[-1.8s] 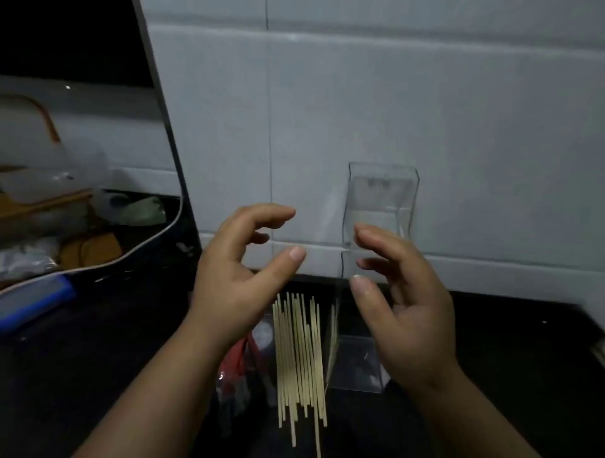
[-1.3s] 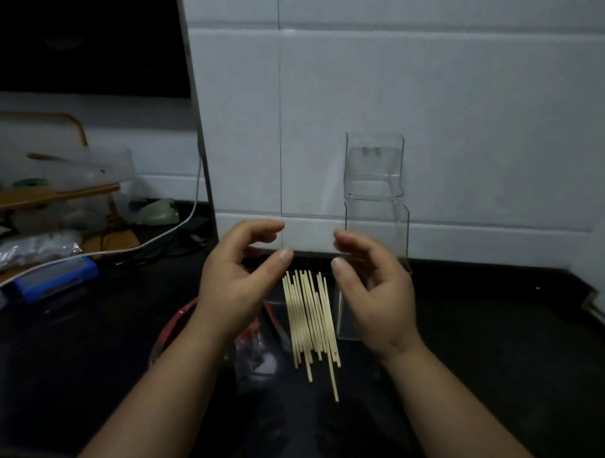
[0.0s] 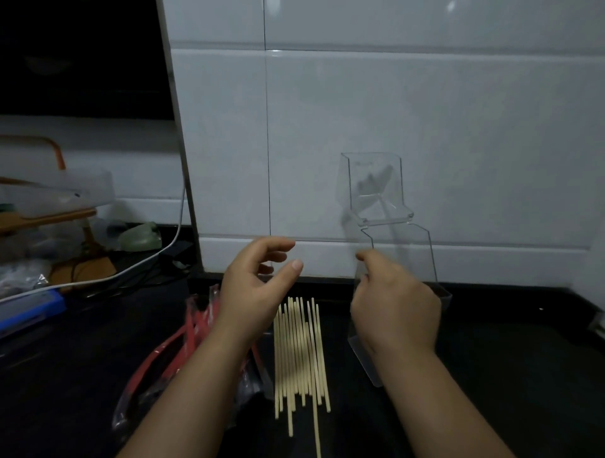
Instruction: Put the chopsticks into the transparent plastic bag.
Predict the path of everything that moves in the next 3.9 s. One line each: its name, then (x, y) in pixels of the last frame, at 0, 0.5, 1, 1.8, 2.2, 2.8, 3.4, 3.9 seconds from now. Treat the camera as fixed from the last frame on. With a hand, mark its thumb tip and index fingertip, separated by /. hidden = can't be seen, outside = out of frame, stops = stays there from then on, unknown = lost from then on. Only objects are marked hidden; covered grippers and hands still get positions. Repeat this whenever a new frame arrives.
clear plastic holder with hinged lid: (395, 267) (370, 272) stops
bamboo chopstick: hidden hidden hidden hidden (284, 333) (279, 312) (396, 241) (361, 270)
red and clear plastic sleeve: hidden hidden (252, 346) (252, 332) (256, 328) (264, 303) (286, 326) (291, 339)
left hand: (298, 262)/(295, 244) (283, 273)/(282, 258) (251, 296)/(253, 293) (269, 300)/(249, 320) (258, 313)/(255, 317) (267, 278)/(270, 263) (299, 288)/(300, 293) (301, 272)/(303, 267)
right hand: (367, 278)/(358, 258) (329, 278)/(332, 258) (280, 320)/(272, 322) (278, 333)/(278, 327) (282, 331)/(285, 328) (291, 288)/(273, 282) (366, 232)/(354, 226) (311, 265)/(324, 262)

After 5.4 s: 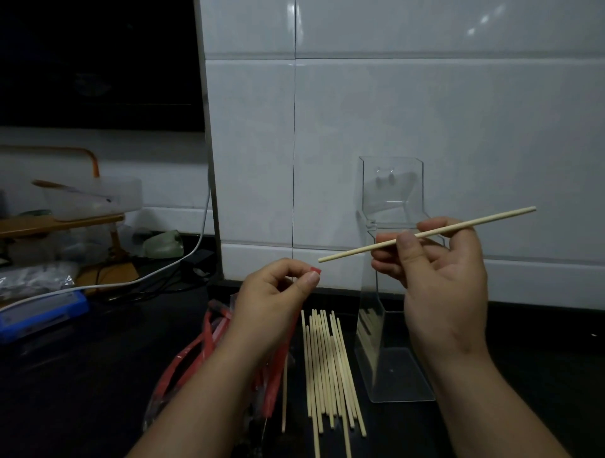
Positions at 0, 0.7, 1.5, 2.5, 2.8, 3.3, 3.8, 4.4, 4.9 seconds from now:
bamboo chopstick: (427, 233) (418, 237) (381, 266) (299, 332) (294, 335) (286, 349) (349, 298) (347, 262) (395, 240)
red and clear plastic sleeve: (279, 354) (276, 360) (269, 368) (278, 359) (280, 355) (278, 358) (353, 294) (350, 255) (397, 236)
left hand: (313, 272)/(320, 274) (316, 276)/(324, 279) (331, 303)/(337, 300) (329, 307)/(326, 298) (323, 299)/(319, 291) (336, 312)/(330, 297) (331, 313)/(336, 306) (325, 292)/(330, 282) (328, 288)/(333, 284)
right hand: (408, 231)/(417, 224) (398, 238)/(407, 228) (409, 231)/(463, 194) (362, 262)/(355, 254) (360, 268)/(343, 257) (336, 282)/(333, 279) (433, 233)/(441, 225) (351, 263)/(346, 258) (388, 240)/(393, 237)

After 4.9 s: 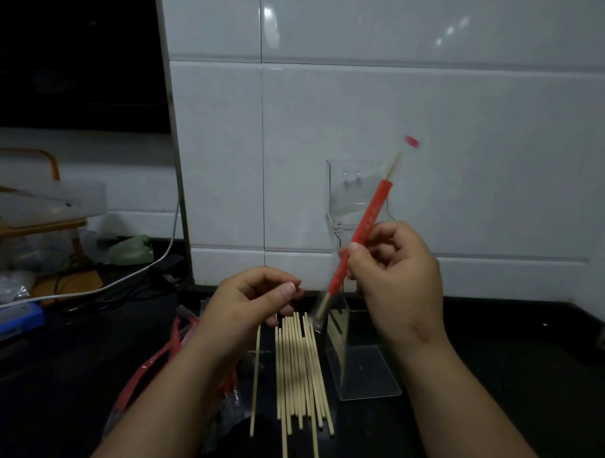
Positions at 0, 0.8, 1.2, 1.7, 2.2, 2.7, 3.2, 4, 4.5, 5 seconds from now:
bamboo chopstick: (357, 241) (367, 234) (359, 323) stops
red and clear plastic sleeve: (359, 237) (367, 234) (358, 321) stops
bamboo chopstick: (256, 377) (256, 377) (256, 377) (256, 377) (256, 377) (256, 377) (259, 372) (275, 359) (283, 292) (359, 212)
red and clear plastic sleeve: hidden hidden hidden hidden (217, 353) (197, 304) (201, 305) (221, 292) (218, 283) hidden
left hand: (293, 290)/(299, 285) (253, 270)/(259, 282) (260, 285)/(266, 286) (250, 346)/(276, 341) (264, 354)/(262, 350) (254, 292)/(258, 291) (259, 288)/(265, 286) (260, 277)/(262, 276) (256, 267)/(261, 269) (267, 272)/(274, 269)
right hand: (350, 241)/(354, 238) (367, 239)/(367, 240) (361, 246)/(360, 251) (335, 264)/(331, 265) (269, 310)/(264, 309) (249, 364)/(248, 365) (250, 359)/(262, 345) (264, 330)/(264, 319) (281, 283)/(277, 269) (331, 237)/(335, 230)

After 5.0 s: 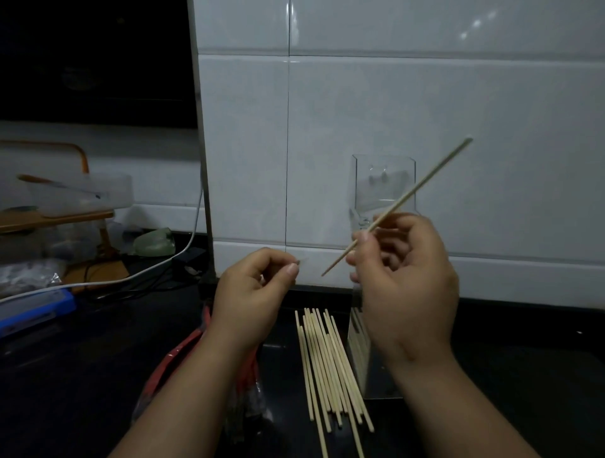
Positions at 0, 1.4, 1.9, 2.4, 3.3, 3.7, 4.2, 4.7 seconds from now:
bamboo chopstick: (397, 205) (406, 226) (431, 224) (417, 243) (388, 263) (384, 261) (366, 271) (424, 230)
red and clear plastic sleeve: hidden hidden (257, 270) (253, 257) (266, 261) (267, 260) (291, 286) (278, 292)
left hand: (292, 266)/(299, 264) (293, 257)/(296, 255) (179, 245)/(178, 247) (189, 254)/(187, 255) (206, 250)/(206, 250) (204, 245)/(175, 244) (316, 269)/(317, 243) (304, 268)/(309, 271)
right hand: (362, 231)/(368, 224) (382, 229)/(394, 221) (402, 228)/(405, 225) (381, 232)/(375, 231) (351, 242)/(347, 239) (354, 246)/(351, 249) (336, 256)/(332, 259) (378, 241)/(377, 234)

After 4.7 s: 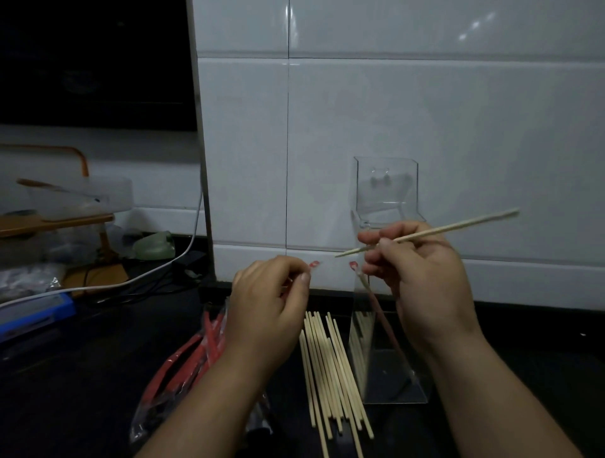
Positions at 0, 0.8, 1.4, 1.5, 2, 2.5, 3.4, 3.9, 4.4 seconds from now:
bamboo chopstick: (426, 233) (412, 230) (400, 254) (393, 255) (309, 265) (286, 277) (256, 296) (255, 297) (266, 296)
red and clear plastic sleeve: (279, 297) (282, 296) (265, 292) (262, 290) (234, 288) (242, 300) (253, 298) (255, 297) (266, 296)
left hand: (305, 272)/(310, 275) (303, 274)/(309, 275) (308, 273)/(306, 273) (301, 272)/(300, 272) (300, 271)/(299, 269) (302, 272)/(305, 262) (310, 273)/(307, 263) (313, 274)/(312, 265) (319, 277)/(312, 264)
right hand: (380, 244)/(379, 238) (386, 230)/(377, 230) (397, 221)/(392, 219) (396, 221)/(396, 224) (393, 226)/(403, 216) (381, 233)/(382, 232) (355, 262)/(326, 259) (355, 261)/(328, 260) (340, 262)/(336, 262)

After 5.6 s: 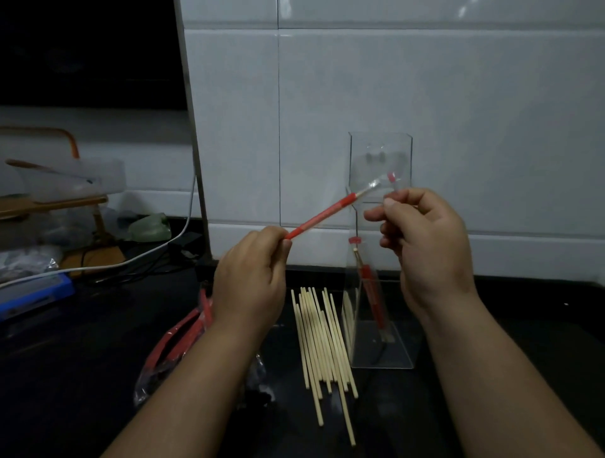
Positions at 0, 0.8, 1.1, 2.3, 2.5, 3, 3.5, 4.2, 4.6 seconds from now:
bamboo chopstick: (304, 228) (393, 185) (495, 172) hidden hidden (379, 294) stops
red and clear plastic sleeve: (312, 223) (393, 187) (497, 171) hidden hidden (378, 291) stops
bamboo chopstick: (300, 339) (300, 339) (300, 339) (300, 339) (300, 339) (300, 339) (300, 339) (292, 325) (305, 277)
red and clear plastic sleeve: hidden hidden hidden hidden hidden hidden (249, 329) (245, 292) (243, 275)
left hand: (283, 237)/(285, 240) (304, 244)/(308, 239) (277, 245)/(283, 237) (278, 297)/(261, 293) (277, 300)/(263, 294) (269, 311)/(265, 305) (262, 300)/(263, 295) (261, 274)/(267, 279) (254, 258)/(271, 250)
right hand: (386, 202)/(381, 200) (378, 193)/(372, 195) (473, 179)/(472, 174) (360, 221)/(353, 229) (330, 240)/(320, 241) (281, 309)/(267, 309) (294, 340)/(300, 333) (284, 320)/(293, 323) (303, 267)/(298, 247)

